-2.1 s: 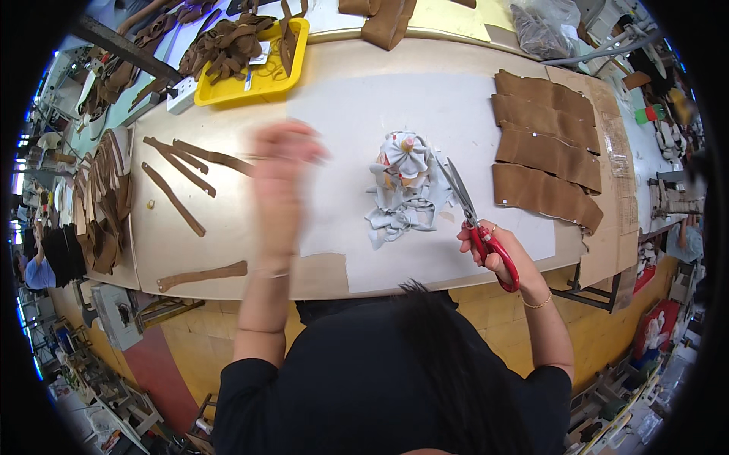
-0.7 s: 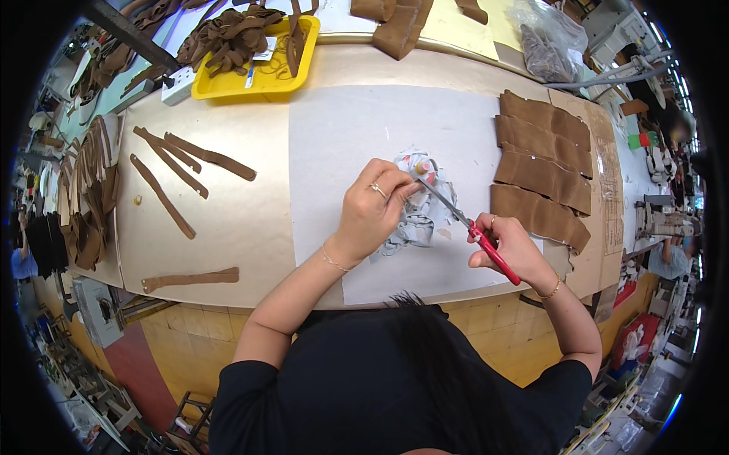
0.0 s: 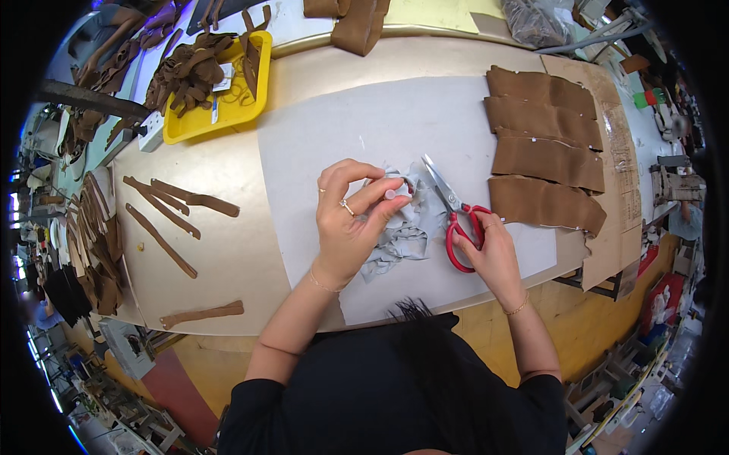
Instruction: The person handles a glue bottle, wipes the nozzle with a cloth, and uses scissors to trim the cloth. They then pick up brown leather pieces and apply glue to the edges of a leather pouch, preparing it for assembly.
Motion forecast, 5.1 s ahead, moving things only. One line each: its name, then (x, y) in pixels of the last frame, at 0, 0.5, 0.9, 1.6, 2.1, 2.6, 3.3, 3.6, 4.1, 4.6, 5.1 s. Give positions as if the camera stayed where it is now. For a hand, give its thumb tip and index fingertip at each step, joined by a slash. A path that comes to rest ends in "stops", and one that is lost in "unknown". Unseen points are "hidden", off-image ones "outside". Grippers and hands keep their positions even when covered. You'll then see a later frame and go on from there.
red-handled scissors: (454, 208) (453, 204) (482, 208) (468, 243) (467, 237) (470, 235) (464, 277) (456, 268) (453, 270) (455, 285) (451, 273)
left hand: (399, 198)/(394, 179) (404, 206)/(397, 183) (397, 211)/(374, 191) (393, 205)/(387, 202) (396, 207)/(392, 204) (400, 214)/(396, 214) (385, 197)/(373, 196) (391, 222)/(385, 227) (376, 223)/(370, 212) (388, 213)/(401, 200) (378, 209)/(365, 205)
right hand: (457, 238)/(476, 214) (466, 239)/(480, 223) (491, 243)/(498, 223) (469, 289)/(482, 259) (455, 278)/(494, 259) (456, 269)/(490, 256) (456, 323)/(475, 288) (450, 311)/(470, 283) (442, 312)/(471, 283) (446, 330)/(466, 295) (446, 322)/(463, 286)

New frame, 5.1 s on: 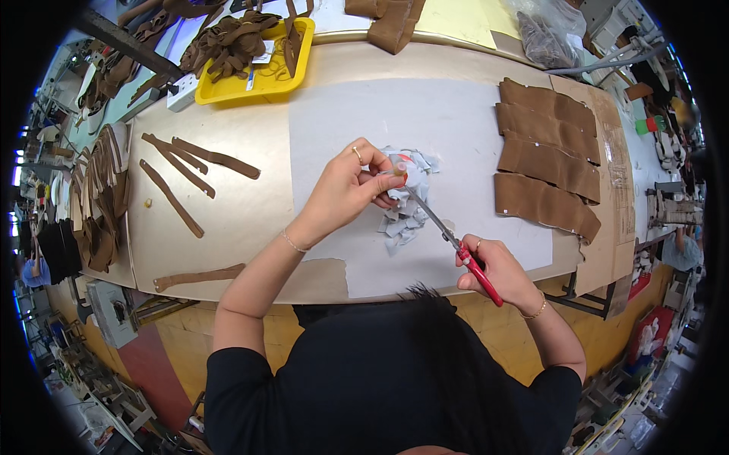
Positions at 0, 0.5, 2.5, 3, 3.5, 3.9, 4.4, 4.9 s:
red-handled scissors: (459, 247) (457, 237) (491, 236) (487, 250) (256, 284) (249, 344) (317, 346) (327, 336)
light grey shredded cloth: (408, 199) (410, 175) hidden (339, 190) stops
left hand: (399, 177)/(388, 173) (411, 190)/(402, 190) unknown
right hand: (454, 288)/(467, 265) (448, 271)/(468, 257) (485, 273)/(475, 251) (462, 289)/(473, 255) (297, 308)/(274, 278) (264, 299)/(256, 286) (293, 273)/(292, 265) (294, 274)/(292, 266)

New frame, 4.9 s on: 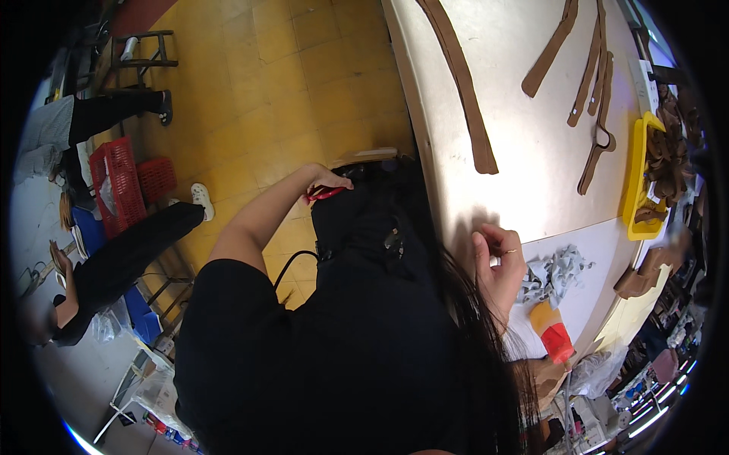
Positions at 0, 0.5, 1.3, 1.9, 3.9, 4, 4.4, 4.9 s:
glue bottle with red top: (552, 332) (552, 332) (552, 332) (552, 332) (566, 342) (567, 340) (577, 335) (577, 335)
left hand: (353, 188)/(330, 187) (357, 173)/(345, 169) (350, 168)/(336, 165) (344, 163)/(335, 142) (361, 165)/(355, 156) (363, 164)/(357, 155) (371, 189)/(351, 179) unknown
right hand: (478, 235)/(484, 228) (468, 232)/(476, 228) (463, 233)/(471, 229) (462, 237)/(470, 230) (567, 350)/(573, 341) (568, 349)/(575, 340) (551, 359)/(548, 336) outside

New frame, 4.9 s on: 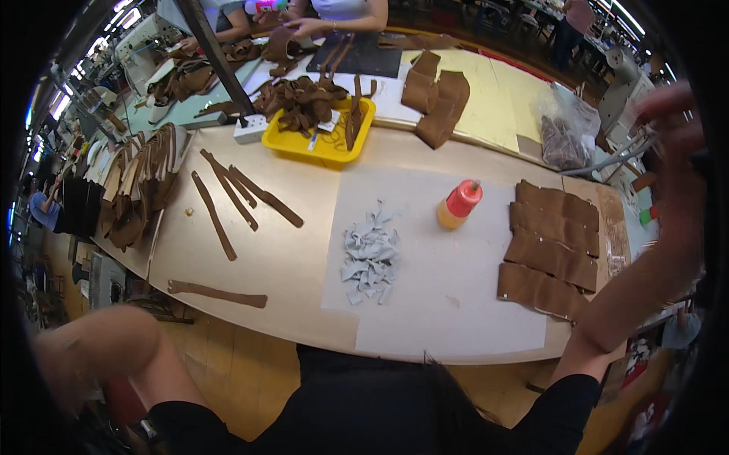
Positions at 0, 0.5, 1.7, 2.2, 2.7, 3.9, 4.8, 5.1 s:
pair of brown leather straps: (265, 197) (265, 197) (265, 197) (265, 197) (265, 197) (258, 189) (289, 208) (293, 208)
right hand: (644, 135)/(621, 122) (508, 145)/(506, 144) (585, 193)/(556, 194) (484, 214)/(456, 216) (483, 209)/(451, 202) (468, 208)/(442, 207) (477, 208)/(453, 203) (477, 207)/(453, 200)

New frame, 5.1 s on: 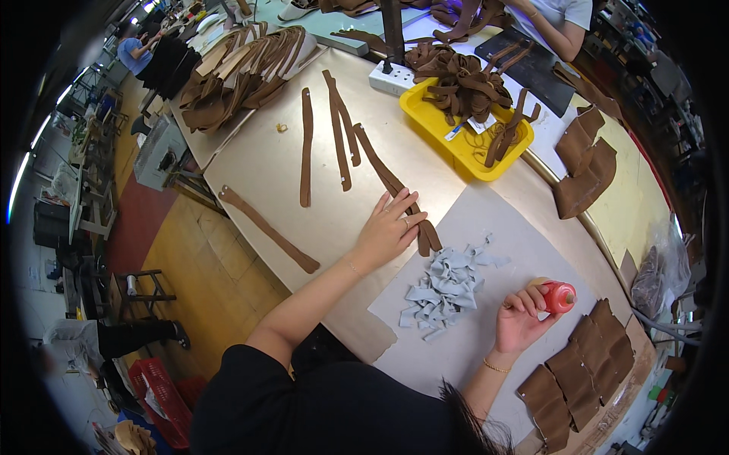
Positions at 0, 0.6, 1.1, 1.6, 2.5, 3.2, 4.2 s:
light grey shredded cloth: (447, 289) (447, 289) (447, 289) (447, 289) (439, 288) (467, 448) (484, 349)
glue bottle with red top: (554, 298) (542, 294) (542, 287) (545, 291) (499, 301) outside (544, 407)
pair of brown leather straps: (396, 189) (390, 191) (382, 183) (381, 182) (314, 296) (447, 254) (463, 304)
left hand: (415, 229)/(424, 215) (402, 230)/(415, 210) (391, 214)/(408, 204) (392, 213)/(408, 204) (333, 308)/(406, 299) (489, 226)/(495, 219) (512, 347)/(527, 332)
right hand: (563, 306)/(551, 287) (553, 299)/(538, 287) (547, 291)/(527, 265) (549, 294)/(529, 274) (516, 304)/(478, 270) outside (553, 403)/(537, 376)

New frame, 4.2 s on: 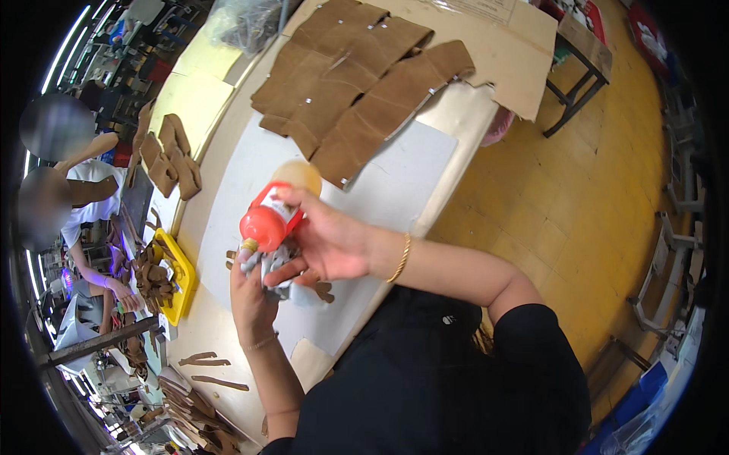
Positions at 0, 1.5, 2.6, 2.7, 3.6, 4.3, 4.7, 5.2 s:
light grey shredded cloth: (282, 271) (425, 261) hidden hidden hidden hidden hidden hidden
pair of brown leather straps: (323, 290) (323, 290) (323, 290) (323, 290) (323, 290) (323, 290) (250, 278) (253, 294)
left hand: (258, 255)/(255, 231) (373, 300)/(355, 254) (314, 290)/(281, 254) (317, 291)/(285, 257) (326, 296)/(317, 269) (316, 293)/(312, 268) (265, 292)/(256, 280) (265, 267)/(257, 276)
right hand: (285, 184)/(250, 238) (423, 258)/(400, 251) (435, 282)/(431, 285) (434, 282)/(431, 285) (438, 282)/(439, 283) (445, 283)/(441, 290) (456, 261)/(461, 264) (338, 245)/(347, 252)

